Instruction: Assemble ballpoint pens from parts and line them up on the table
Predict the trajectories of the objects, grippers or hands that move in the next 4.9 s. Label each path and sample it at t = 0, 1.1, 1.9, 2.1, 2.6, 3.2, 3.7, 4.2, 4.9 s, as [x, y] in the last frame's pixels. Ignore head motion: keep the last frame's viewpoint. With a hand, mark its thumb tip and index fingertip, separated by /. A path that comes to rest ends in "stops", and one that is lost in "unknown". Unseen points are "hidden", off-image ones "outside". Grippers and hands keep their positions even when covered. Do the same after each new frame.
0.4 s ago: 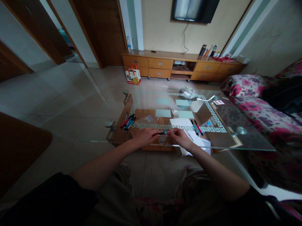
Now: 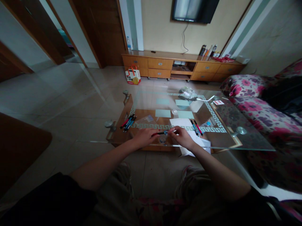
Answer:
small black pen tip: [169, 132] [177, 134] hidden hidden hidden hidden hidden hidden [176, 135]
black pen grip sleeve: [161, 133] [161, 133] [163, 138] [163, 137] [164, 136] [164, 136] [164, 136] [169, 129] [185, 128]
left hand: [159, 136]/[160, 134] [158, 136]/[160, 134] [161, 142]/[163, 139] [161, 141]/[160, 141] [161, 140]/[161, 140] [161, 139]/[160, 140] [161, 139]/[160, 140] [160, 136]/[159, 137] [159, 135]/[158, 136]
right hand: [169, 132]/[169, 133] [178, 135]/[178, 134] [166, 135]/[168, 141] [166, 135]/[169, 140] [166, 134]/[169, 139] [167, 135]/[168, 138] [168, 136]/[167, 136] [173, 128]/[172, 127] [186, 128]/[184, 126]

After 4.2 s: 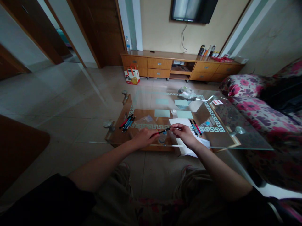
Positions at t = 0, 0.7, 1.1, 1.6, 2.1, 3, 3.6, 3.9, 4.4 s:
black pen grip sleeve: [168, 129] [184, 128] stops
right hand: [172, 129]/[171, 128] [185, 128]/[183, 126] [184, 129]/[183, 125] [174, 129]/[174, 122] [165, 139]/[164, 139] [165, 139]/[164, 140] [166, 138]/[165, 136] stops

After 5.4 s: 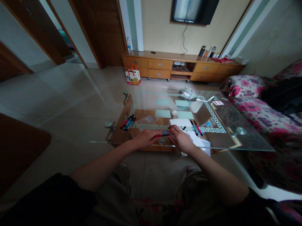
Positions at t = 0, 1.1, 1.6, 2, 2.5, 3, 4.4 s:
short black pen tube: [165, 135] [169, 128] [181, 124] [181, 128] stops
right hand: [169, 136]/[168, 134] [173, 127]/[174, 126] [184, 123]/[184, 121] [184, 126]/[183, 126] [183, 127]/[182, 126] [182, 126]/[181, 124] [180, 129]/[179, 128]

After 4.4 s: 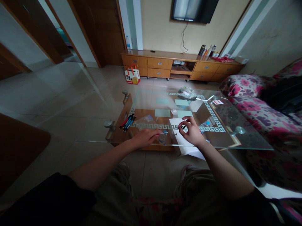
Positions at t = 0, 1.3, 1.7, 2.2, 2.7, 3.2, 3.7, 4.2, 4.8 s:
thin pen refill: [164, 132] [164, 133] [162, 125] [162, 125] [165, 125] [172, 126] [170, 128] stops
left hand: [158, 137]/[163, 134] [158, 137]/[163, 134] [159, 132]/[161, 128] [162, 133]/[163, 131] [162, 134]/[163, 133] [162, 134]/[162, 131] [162, 133]/[162, 131] [161, 130]/[161, 129] [159, 130]/[161, 132]
right hand: [180, 128]/[179, 127] [180, 132]/[179, 130] [180, 127]/[179, 120] [164, 139]/[160, 128] [163, 138]/[160, 129] [169, 133]/[172, 125] [169, 137]/[166, 134] [170, 136]/[167, 134] [162, 140]/[159, 133]

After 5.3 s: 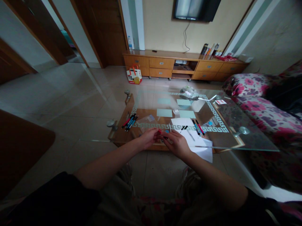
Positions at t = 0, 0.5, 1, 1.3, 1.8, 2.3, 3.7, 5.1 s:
red pen barrel: [161, 133] [169, 133] [169, 129] [169, 131] [168, 132] [166, 133] [166, 133] [169, 132]
left hand: [160, 130]/[161, 131] [161, 124]/[162, 126] [167, 129]/[167, 131] [166, 129]/[166, 131] [164, 128]/[164, 129] [163, 140]/[162, 127] [162, 140]/[161, 128] [162, 136]/[163, 132]
right hand: [165, 139]/[161, 136] [169, 135]/[167, 129] [171, 137]/[166, 132] [171, 139]/[167, 136] [170, 140]/[166, 137] [168, 150]/[166, 145] [165, 154]/[164, 138] [166, 148]/[165, 140]

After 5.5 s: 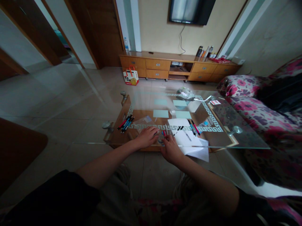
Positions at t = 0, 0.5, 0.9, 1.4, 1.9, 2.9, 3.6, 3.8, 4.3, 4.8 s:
red pen barrel: [165, 134] [164, 135] [163, 137] [163, 132] [165, 131] [161, 135] [161, 132] [159, 131] [157, 129] [157, 129]
left hand: [157, 136]/[160, 131] [157, 136]/[159, 136] [156, 137]/[158, 138] [156, 133]/[157, 135] [158, 129]/[159, 129] [160, 129]/[162, 129] [162, 134]/[164, 131] [162, 132]/[162, 132] stops
right hand: [163, 148]/[162, 141] [164, 147]/[163, 144] [169, 144]/[164, 143] [162, 136]/[162, 134] [164, 133]/[164, 133] [162, 139]/[160, 137] [162, 137]/[161, 135] [164, 137]/[163, 134] [166, 143]/[166, 143] [168, 142]/[166, 143]

